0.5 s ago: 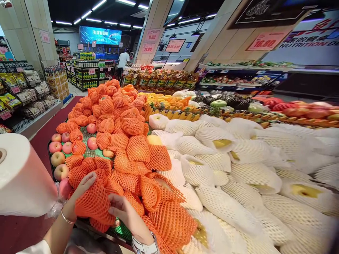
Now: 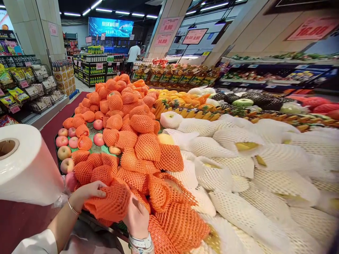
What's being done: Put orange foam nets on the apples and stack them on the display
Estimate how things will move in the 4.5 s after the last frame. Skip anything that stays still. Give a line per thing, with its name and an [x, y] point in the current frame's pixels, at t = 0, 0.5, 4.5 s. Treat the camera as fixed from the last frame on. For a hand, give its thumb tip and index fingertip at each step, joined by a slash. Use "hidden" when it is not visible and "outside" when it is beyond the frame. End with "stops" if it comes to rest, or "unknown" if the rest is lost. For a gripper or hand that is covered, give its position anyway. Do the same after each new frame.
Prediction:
orange foam net: [110, 202] [104, 184] hidden
left hand: [107, 193]/[108, 190] [101, 182]/[103, 169] [95, 175]/[101, 174]
right hand: [130, 196]/[121, 190] [124, 187]/[122, 178] [129, 210]/[119, 199]

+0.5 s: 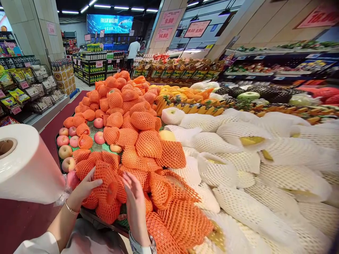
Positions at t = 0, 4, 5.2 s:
left hand: [102, 180]/[103, 168] [96, 174]/[101, 172] unknown
right hand: [125, 185]/[123, 176] [130, 208]/[120, 197] [100, 188]/[125, 171]

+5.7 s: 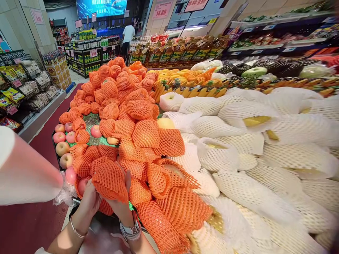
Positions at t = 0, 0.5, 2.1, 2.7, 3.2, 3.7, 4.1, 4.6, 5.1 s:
orange foam net: [110, 181] [107, 177] [77, 171] [80, 111] [92, 116] [92, 120] stops
orange foam net: hidden hidden hidden hidden hidden hidden [106, 198] [91, 192] [99, 200]
left hand: [104, 176]/[105, 176] [108, 193]/[96, 163] [71, 164]/[77, 154] [88, 115]/[74, 109] [97, 121]/[92, 111] [115, 138]/[117, 137] [102, 190]/[98, 179] [84, 186]/[82, 175] [83, 183]/[86, 174]

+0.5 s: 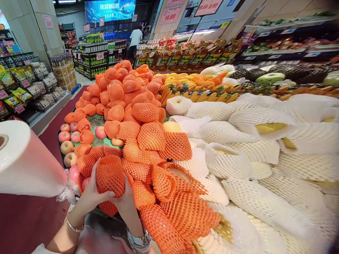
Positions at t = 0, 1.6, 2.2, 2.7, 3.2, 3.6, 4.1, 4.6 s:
orange foam net: [110, 176] [81, 168] [86, 111] [97, 116] [97, 120] stops
orange foam net: hidden hidden hidden hidden hidden [110, 197] [95, 191] [102, 199]
left hand: [112, 191]/[101, 162] [76, 161]/[82, 153] [93, 115]/[80, 109] [101, 121]/[97, 111] [121, 138]/[122, 137] [105, 189]/[101, 178] [87, 184]/[85, 174] [86, 181]/[90, 173]
right hand: [111, 182]/[114, 177] [96, 177]/[90, 159] [136, 175]/[130, 159] [155, 178]/[145, 163] [154, 172]/[147, 160] [116, 192]/[111, 176] [98, 196]/[99, 190] [113, 186]/[108, 183]

